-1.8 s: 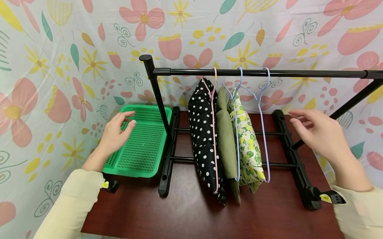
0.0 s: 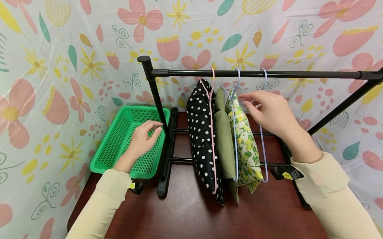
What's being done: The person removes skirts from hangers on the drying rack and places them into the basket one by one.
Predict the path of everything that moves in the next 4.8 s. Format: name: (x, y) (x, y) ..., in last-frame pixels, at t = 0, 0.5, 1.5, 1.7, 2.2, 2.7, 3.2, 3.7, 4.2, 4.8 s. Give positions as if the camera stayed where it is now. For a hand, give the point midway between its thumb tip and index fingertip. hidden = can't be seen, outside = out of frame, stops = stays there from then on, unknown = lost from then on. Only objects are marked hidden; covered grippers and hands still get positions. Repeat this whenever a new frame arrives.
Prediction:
left hand: (168, 127) (173, 128) (177, 130) (177, 130) (182, 129) (185, 130) (185, 132) (186, 134) (188, 138) (188, 139)
right hand: (249, 99) (236, 98) (220, 97) (217, 99) (214, 101) (214, 100) (216, 100) stops

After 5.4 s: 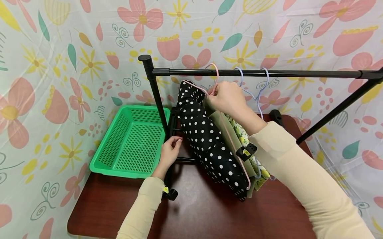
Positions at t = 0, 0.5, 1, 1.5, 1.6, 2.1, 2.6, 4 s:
black polka-dot skirt: (207, 139) (208, 138) (207, 137) (206, 137) (206, 137) (206, 138) (203, 138) (199, 139)
pink hanger: (225, 126) (228, 124) (229, 122) (230, 121) (230, 121) (232, 121) (231, 121) (231, 126)
left hand: (187, 139) (191, 141) (191, 140) (194, 139) (194, 139) (192, 139) (186, 139) (179, 126)
right hand: (223, 96) (218, 94) (216, 91) (219, 90) (219, 89) (224, 90) (223, 89) (229, 97)

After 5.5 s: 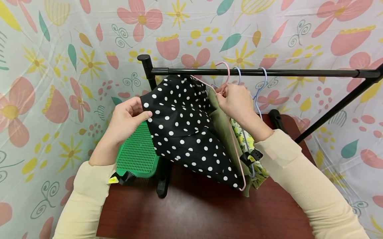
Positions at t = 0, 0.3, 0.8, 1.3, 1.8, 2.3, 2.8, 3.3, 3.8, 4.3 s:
black polka-dot skirt: (188, 129) (184, 129) (182, 125) (179, 125) (177, 124) (180, 125) (183, 127) (182, 126) (175, 123) (159, 125)
left hand: (157, 112) (148, 111) (136, 109) (123, 105) (118, 104) (116, 106) (125, 113) (121, 109) (111, 101) (107, 92)

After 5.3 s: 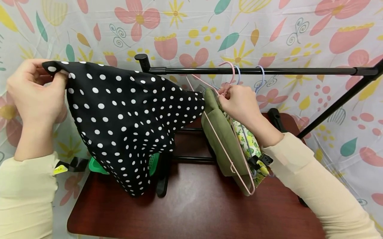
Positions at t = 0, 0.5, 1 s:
black polka-dot skirt: (124, 116) (113, 112) hidden
left hand: (64, 66) (44, 57) unknown
right hand: (231, 100) (229, 98) (223, 89)

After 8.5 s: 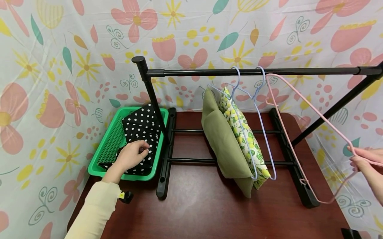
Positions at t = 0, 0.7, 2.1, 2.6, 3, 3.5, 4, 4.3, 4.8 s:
pink hanger: (316, 141) (304, 138) (286, 122) (285, 118) (282, 117) (277, 117) (275, 117) (273, 117) (278, 118)
left hand: (155, 150) (152, 144) (169, 142) (171, 142) (175, 142) (179, 143) (182, 140) stops
right hand: (358, 149) (340, 143) (300, 107) (294, 97) (288, 95) (281, 95) (283, 98) (282, 98) (287, 98)

